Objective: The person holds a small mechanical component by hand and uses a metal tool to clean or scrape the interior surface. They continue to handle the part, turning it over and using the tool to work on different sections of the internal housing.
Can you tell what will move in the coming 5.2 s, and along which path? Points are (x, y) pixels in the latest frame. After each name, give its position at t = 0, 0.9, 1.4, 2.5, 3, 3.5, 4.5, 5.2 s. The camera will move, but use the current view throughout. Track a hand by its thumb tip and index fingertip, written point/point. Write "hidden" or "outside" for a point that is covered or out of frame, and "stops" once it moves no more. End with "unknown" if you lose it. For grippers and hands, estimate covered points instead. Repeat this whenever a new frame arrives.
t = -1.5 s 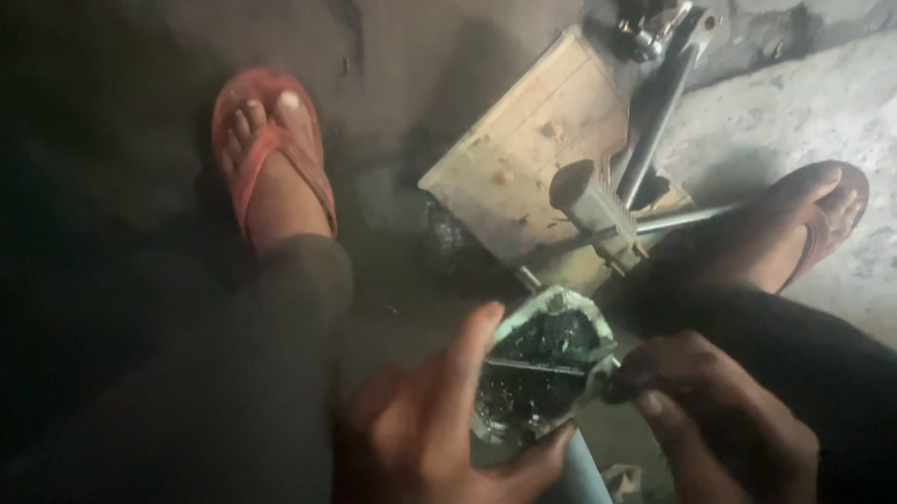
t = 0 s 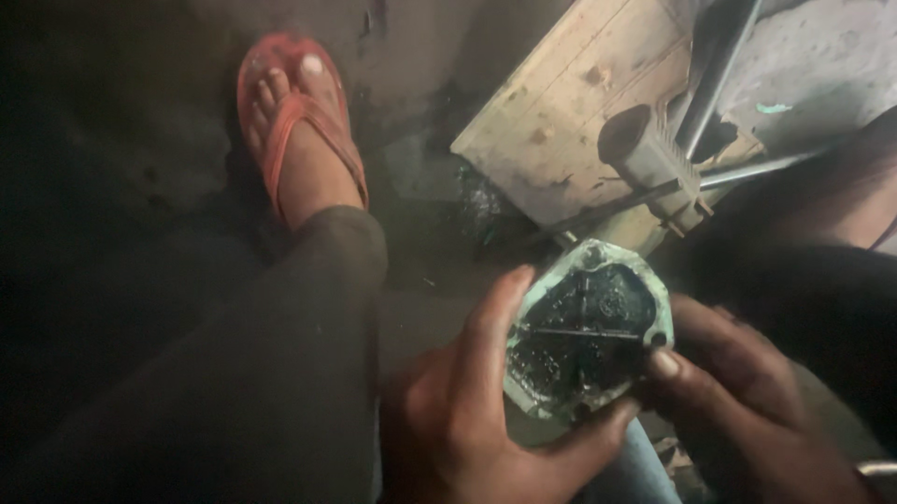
small metal housing cover: (586, 332) (603, 398) (480, 268) (441, 244) (442, 250) (442, 251) (448, 249) (440, 249)
metal T-handle socket wrench: (568, 239) (568, 239) (568, 239) (553, 241) (503, 239) (499, 260) (482, 285) (475, 297)
left hand: (619, 410)/(527, 267) (550, 318)/(592, 295) (449, 264)/(448, 237) (428, 268)/(427, 263) (429, 268)/(413, 260) (428, 269)/(408, 254) (434, 267)/(412, 252) (430, 266)/(398, 245)
right hand: (661, 351)/(629, 312) (652, 324)/(599, 324) (618, 321)/(633, 268) (614, 361)/(591, 361) (580, 313)/(574, 297) (576, 350)/(562, 329) (571, 369)/(554, 323) (547, 360)/(550, 346)

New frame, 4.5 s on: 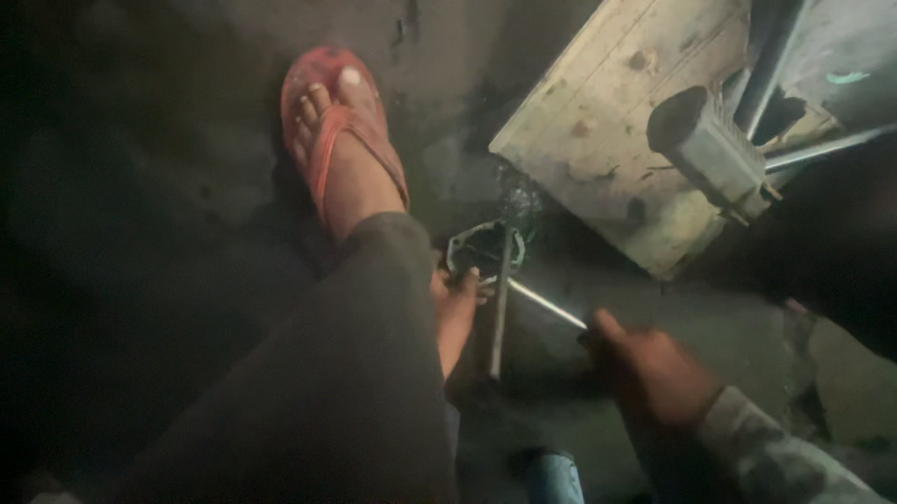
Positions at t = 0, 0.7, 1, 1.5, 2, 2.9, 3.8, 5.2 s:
metal T-handle socket wrench: (520, 288) (512, 300) (513, 289) (497, 301) (516, 284) (619, 183) (550, 215) (574, 280)
right hand: (614, 371)/(595, 325) (588, 362)/(590, 348) (582, 358)/(581, 350) (575, 356)/(578, 335) (576, 352)/(576, 351) (676, 284)/(669, 253) (652, 303)/(636, 256) (636, 338)/(618, 284)

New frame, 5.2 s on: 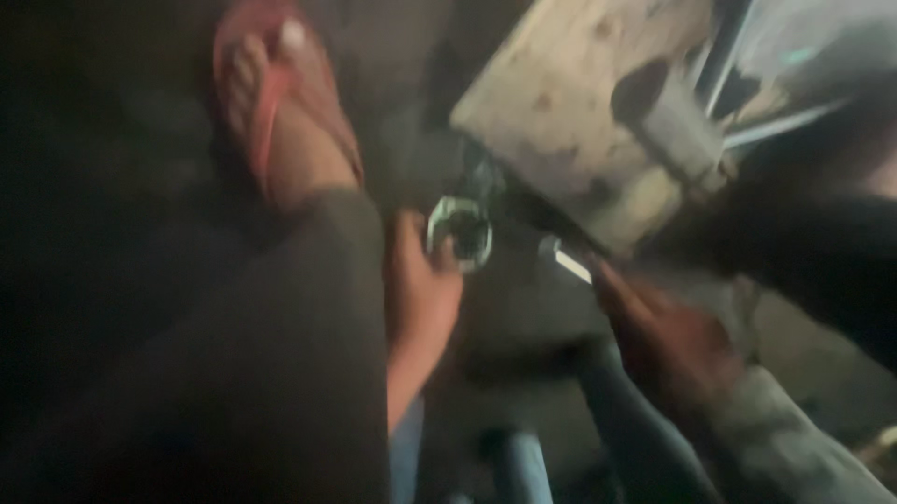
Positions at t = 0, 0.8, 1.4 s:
metal T-handle socket wrench: (563, 259) (579, 211) (586, 228)
right hand: (624, 318)/(607, 263) (642, 302)/(634, 253) (636, 312)/(615, 282)

